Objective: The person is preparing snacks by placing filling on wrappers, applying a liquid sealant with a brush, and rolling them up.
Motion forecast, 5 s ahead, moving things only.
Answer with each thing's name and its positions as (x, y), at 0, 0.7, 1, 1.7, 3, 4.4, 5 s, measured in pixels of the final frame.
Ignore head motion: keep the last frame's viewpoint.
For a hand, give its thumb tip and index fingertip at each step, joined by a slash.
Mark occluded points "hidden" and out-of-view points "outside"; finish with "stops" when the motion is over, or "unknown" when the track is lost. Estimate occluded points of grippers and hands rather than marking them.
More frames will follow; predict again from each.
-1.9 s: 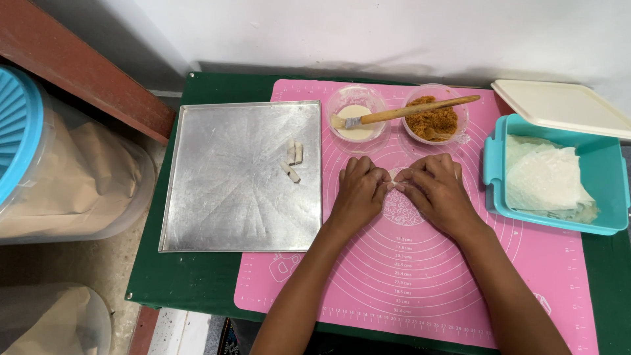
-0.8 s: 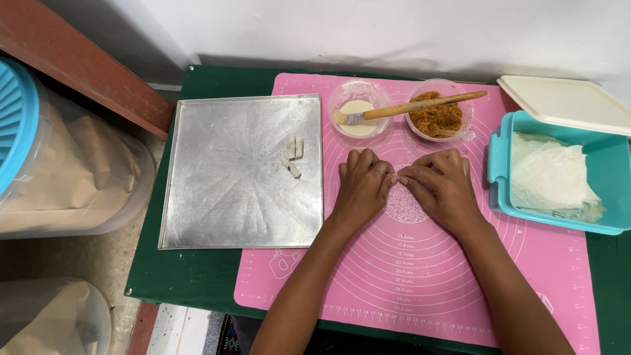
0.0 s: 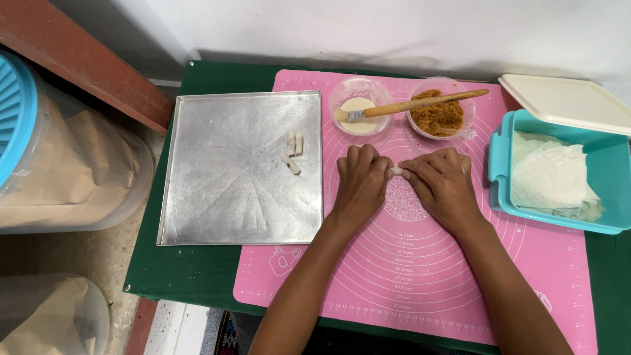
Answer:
small white rolled snack: (397, 171) (395, 172) (407, 163) (386, 157) (292, 169) (303, 162) (303, 162)
triangular white pastry wrapper: hidden hidden hidden hidden hidden (607, 189) (417, 194)
left hand: (389, 172)/(387, 170) (388, 171)/(383, 174) (390, 160)/(392, 159) (375, 166)/(375, 158) (290, 182)/(287, 170) (559, 188)/(561, 183) (396, 194)/(393, 185)
right hand: (405, 174)/(401, 165) (400, 179)/(399, 169) (408, 172)/(408, 163) (387, 168)/(387, 154) (325, 170)/(322, 166) (597, 184)/(602, 180) (423, 183)/(423, 163)

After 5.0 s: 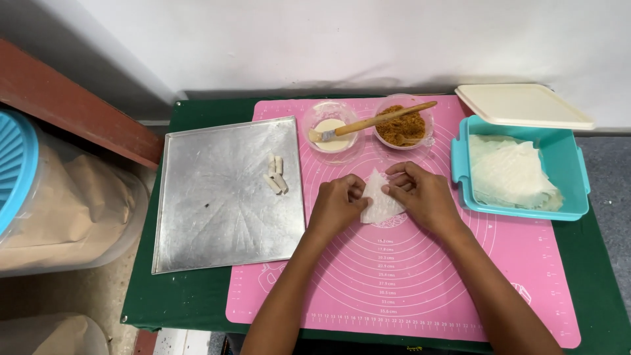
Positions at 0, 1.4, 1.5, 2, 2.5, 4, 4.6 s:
small clear plastic spoon: hidden hidden hidden (412, 142) (430, 129) (425, 136) (398, 197)
left hand: (368, 203)/(365, 195) (370, 175)/(371, 168) (376, 166)/(377, 161) (394, 146)/(400, 160) (394, 149)/(396, 156) (392, 152)/(394, 154) (369, 213)/(367, 190)
right hand: (389, 190)/(388, 172) (425, 156)/(432, 149) (433, 145)/(442, 137) (424, 141)/(427, 143) (443, 124)/(444, 130) (444, 126)/(437, 138) (417, 187)/(410, 199)

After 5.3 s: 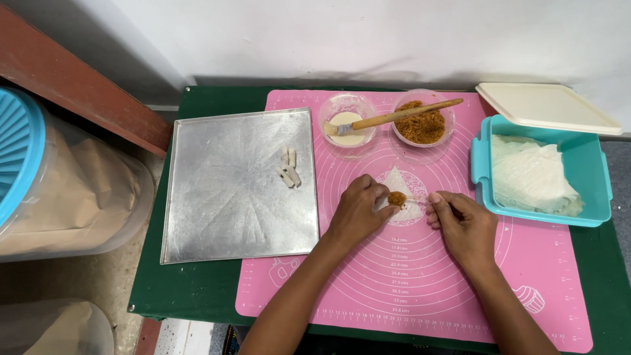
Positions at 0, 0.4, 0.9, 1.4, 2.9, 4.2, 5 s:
small clear plastic spoon: (415, 200) (418, 199) (422, 196) (442, 168) (436, 133) hidden hidden
wooden-handled pastry brush: (393, 116) (393, 116) (393, 116) (393, 116) (393, 116) (405, 133) (477, 134)
left hand: (394, 211)/(388, 196) (394, 210)/(388, 198) (393, 211)/(388, 198) (396, 175)/(395, 173) (388, 154)/(392, 160) (348, 153)/(349, 153) (344, 153)/(346, 152)
right hand: (432, 194)/(428, 196) (437, 193)/(432, 196) (443, 190)/(438, 195) (468, 174)/(459, 179) (443, 134)/(437, 137) (429, 131)/(418, 128) (528, 122)/(503, 133)

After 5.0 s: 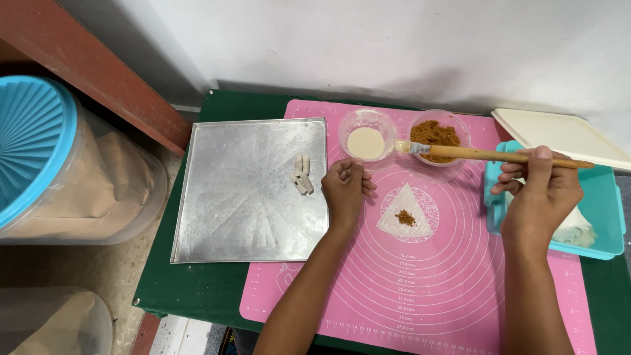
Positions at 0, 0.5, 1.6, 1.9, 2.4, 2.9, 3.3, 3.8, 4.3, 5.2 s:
wooden-handled pastry brush: (493, 156) (495, 194) (492, 203) (491, 203) (494, 206) (498, 203) (500, 182) (418, 132) (406, 130) (406, 131)
left hand: (359, 164)/(361, 163) (393, 198)/(394, 201) (394, 198)/(392, 203) (393, 199)/(391, 203) (393, 200)/(390, 204) (392, 200)/(389, 206) (385, 185)/(386, 192) (358, 169)/(352, 149) (360, 172)/(352, 151) (380, 206)/(387, 209)
right hand: (545, 148)/(518, 157) (540, 184)/(521, 191) (530, 207)/(522, 202) (528, 207)/(523, 201) (534, 206)/(525, 203) (543, 205)/(536, 202) (558, 181)/(540, 183) (456, 118)/(440, 131) (432, 121)/(428, 129) (383, 231)/(393, 232)

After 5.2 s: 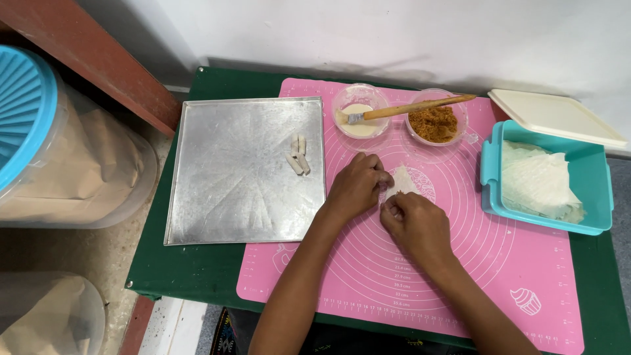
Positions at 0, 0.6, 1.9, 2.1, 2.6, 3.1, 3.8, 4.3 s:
left hand: (378, 186)/(385, 189) (396, 205)/(394, 196) (398, 213)/(394, 208) (398, 214)/(394, 207) (394, 212)/(395, 205) (395, 216)/(393, 209) (393, 219)/(391, 210) (395, 222)/(389, 213)
right hand: (381, 211)/(391, 212) (410, 212)/(414, 215) (417, 210)/(428, 206) (409, 209)/(417, 210) (409, 214)/(408, 213) (414, 210)/(408, 196) (415, 211)/(407, 199) (415, 210)/(411, 201)

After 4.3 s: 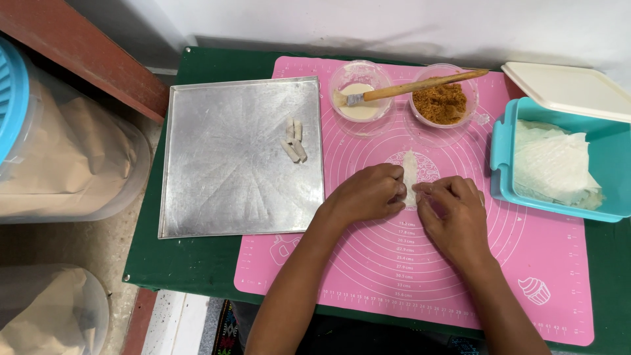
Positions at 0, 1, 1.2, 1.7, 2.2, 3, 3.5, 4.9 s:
left hand: (399, 210)/(393, 201) (398, 191)/(393, 190) (398, 195)/(399, 192) (402, 191)/(395, 192) (404, 193)/(397, 187) (399, 190)/(395, 185) (402, 180)/(403, 178) (407, 178)/(403, 175)
right hand: (421, 198)/(416, 189) (416, 193)/(421, 195) (415, 194)/(421, 195) (418, 193)/(418, 186) (418, 189)/(420, 187) (414, 187)/(416, 181) (419, 184)/(419, 181) (421, 180)/(420, 172)

